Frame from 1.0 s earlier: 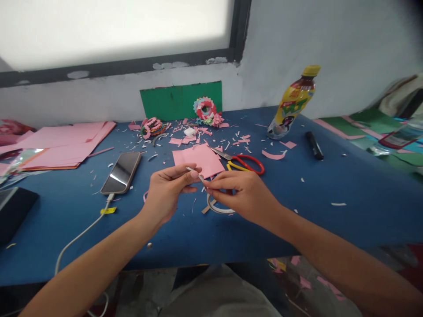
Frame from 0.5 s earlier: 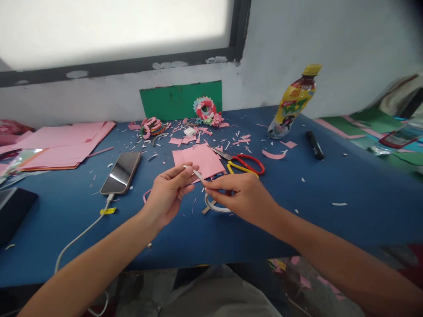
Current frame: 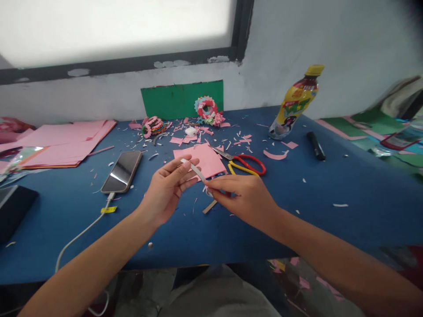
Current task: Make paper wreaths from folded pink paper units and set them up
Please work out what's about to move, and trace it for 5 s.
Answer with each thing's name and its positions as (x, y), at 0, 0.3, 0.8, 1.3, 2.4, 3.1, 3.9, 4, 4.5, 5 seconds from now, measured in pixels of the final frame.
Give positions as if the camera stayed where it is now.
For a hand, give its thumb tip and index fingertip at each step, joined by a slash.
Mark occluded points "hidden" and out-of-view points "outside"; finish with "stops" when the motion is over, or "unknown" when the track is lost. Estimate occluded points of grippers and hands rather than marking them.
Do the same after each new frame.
white double-sided tape roll: (210, 193) (212, 189) (216, 183) (208, 191) (214, 184) (216, 185) (219, 184) stops
red and yellow scissors: (241, 163) (241, 163) (237, 164) (245, 153) (256, 168) (256, 168) (257, 169) (257, 169) (256, 166) (253, 168)
cardboard strip with white tape: (196, 171) (194, 171) (190, 163) (197, 154) (210, 150) (212, 151) (212, 154) (211, 151) (207, 148) (185, 172)
left hand: (190, 164)/(191, 157) (191, 164)/(192, 155) (190, 159)/(192, 153) (197, 158)/(204, 141) (211, 149)/(219, 147) (213, 150)/(220, 149) (212, 151)/(220, 150) (212, 150)/(219, 148) (209, 146)/(213, 142) (189, 165)/(188, 170)
right hand: (212, 189)/(202, 186) (209, 191)/(205, 188) (244, 166)/(247, 164) (247, 160)/(247, 149) (259, 170)/(253, 168) (259, 173)/(252, 174) (260, 175)/(258, 179) (259, 175)/(254, 174) (254, 182)/(251, 163) (252, 183)/(248, 165)

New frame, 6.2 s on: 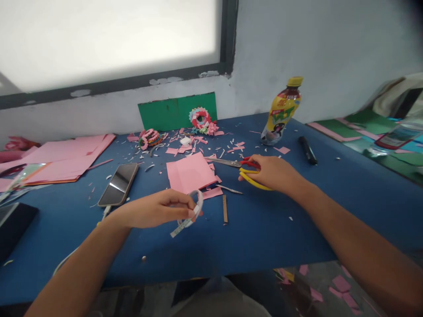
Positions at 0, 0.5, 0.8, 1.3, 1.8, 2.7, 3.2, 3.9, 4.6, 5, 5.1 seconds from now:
white double-sided tape roll: (192, 208) (201, 212) stops
cardboard strip with white tape: (183, 225) (192, 205) (205, 189) (202, 193) (207, 191) stops
left hand: (199, 212)/(195, 224) (199, 196)/(198, 206) (195, 192)/(204, 189) (201, 197)/(206, 193) (201, 194)/(201, 182) (192, 181)/(196, 177) (203, 200)/(209, 195) (203, 203)/(209, 199) (204, 200)/(208, 199) stops
right hand: (241, 173)/(249, 167) (241, 169)/(242, 165) (218, 185)/(218, 198) (209, 191)/(207, 196) (217, 188)/(217, 193) (213, 191)/(214, 196) (211, 197)/(206, 198) (213, 200)/(204, 201) stops

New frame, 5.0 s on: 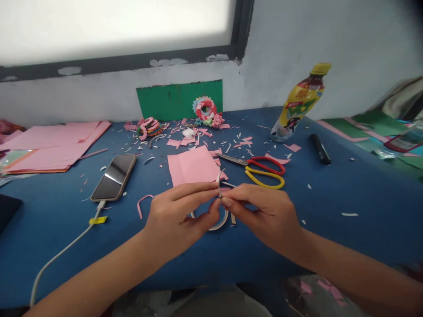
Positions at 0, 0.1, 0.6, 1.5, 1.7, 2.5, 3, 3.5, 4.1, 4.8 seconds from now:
cardboard strip with white tape: (219, 188) (220, 188) (216, 188) (202, 183) (206, 188) (201, 189) (204, 189) (203, 188) (209, 189) (210, 190)
brown cardboard strip: (233, 219) (233, 219) (233, 219) (233, 219) (233, 219) (233, 219) (235, 214) (222, 198) (222, 191) (215, 195)
left hand: (216, 201)/(222, 199) (216, 201)/(222, 199) (202, 186)/(206, 190) (212, 191)/(212, 182) (215, 197)/(215, 188) (214, 196)/(216, 189) (213, 196)/(220, 185) (220, 201)/(218, 195) (216, 199)/(216, 179) (212, 197)/(215, 177)
right hand: (226, 202)/(220, 201) (226, 201)/(220, 201) (225, 197)/(220, 199) (227, 192)/(221, 200) (228, 193)/(227, 204) (228, 200)/(233, 190) (234, 205)/(235, 205) (225, 195)/(226, 198) (225, 197)/(221, 189) (226, 201)/(214, 194)

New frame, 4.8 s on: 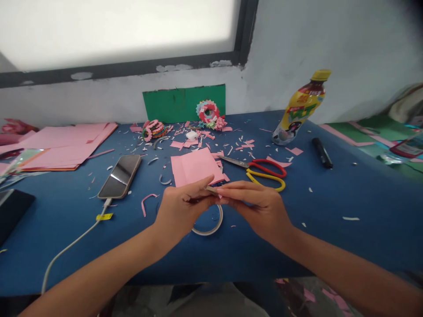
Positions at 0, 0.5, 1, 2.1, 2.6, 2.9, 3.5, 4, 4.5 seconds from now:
cardboard strip with white tape: (211, 190) (211, 190) (208, 190) (213, 193) (225, 196) (222, 193) (221, 188) (224, 189) (221, 191)
brown cardboard strip: (214, 191) (213, 191) (209, 190) (213, 193) (225, 196) (222, 193) (221, 188) (224, 189) (221, 191)
left hand: (213, 197)/(216, 177) (214, 196)/(217, 177) (214, 194)/(216, 176) (217, 199)/(212, 195) (217, 200)/(219, 195) (217, 199)/(218, 195) (217, 195)/(221, 189) (216, 198)/(227, 191) (215, 202)/(214, 197)
right hand: (226, 200)/(215, 193) (227, 199)/(213, 192) (226, 198)/(209, 192) (225, 202)/(215, 192) (224, 201)/(216, 192) (227, 198)/(220, 192) (227, 191)/(220, 177) (229, 194)/(222, 188) (238, 189)/(230, 189)

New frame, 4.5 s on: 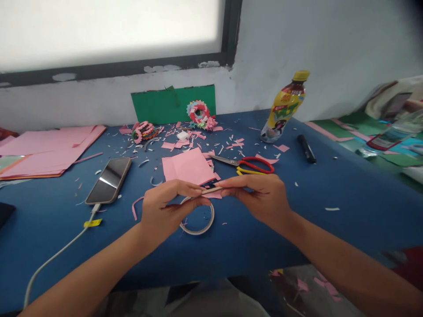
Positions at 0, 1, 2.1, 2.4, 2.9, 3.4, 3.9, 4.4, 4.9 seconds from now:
cardboard strip with white tape: (209, 190) (210, 191) (208, 191) (208, 192) (210, 186) (209, 184) (194, 170) (207, 183) (209, 182)
brown cardboard strip: (209, 190) (210, 191) (208, 191) (208, 192) (210, 186) (209, 184) (194, 170) (207, 183) (209, 182)
left hand: (204, 201)/(201, 196) (202, 197)/(198, 197) (205, 196)/(198, 203) (207, 199)/(199, 206) (202, 191)/(194, 197) (201, 187)/(190, 193) (186, 175)/(176, 175) (198, 189)/(188, 192) (199, 185)/(190, 188)
right hand: (225, 188)/(218, 188) (226, 191)/(215, 189) (218, 191)/(216, 192) (218, 192)/(217, 193) (225, 187)/(224, 190) (227, 189)/(227, 192) (233, 177)/(233, 180) (226, 189)/(232, 192) (223, 186)/(227, 189)

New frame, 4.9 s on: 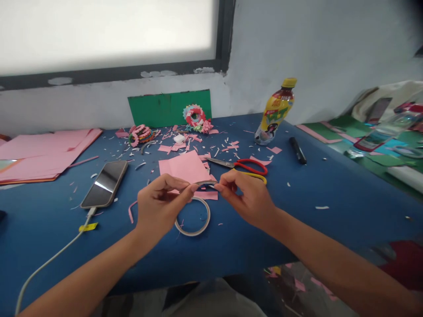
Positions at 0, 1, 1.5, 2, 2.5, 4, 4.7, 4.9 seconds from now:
white double-sided tape roll: (192, 217) (192, 217) (205, 225) (215, 215) (225, 218) (236, 219) (241, 224) (240, 225)
cardboard strip with white tape: (204, 183) (186, 176) (186, 189) (195, 185) (194, 193) (198, 186) (202, 191) (201, 192)
brown cardboard strip: (204, 183) (186, 176) hidden hidden hidden hidden hidden hidden
left hand: (194, 187)/(186, 189) (177, 168)/(177, 167) (189, 185)/(195, 188) (198, 189)/(202, 189) (198, 194)/(205, 194) (200, 189)/(196, 176) (206, 196)/(208, 190) (206, 197)/(208, 190)
right hand: (218, 187)/(222, 190) (200, 207)/(204, 198) (207, 204)/(196, 204) (212, 194)/(206, 189) (203, 201)/(200, 213) (209, 178)/(208, 193) (208, 191)/(214, 204) (207, 192)/(214, 206)

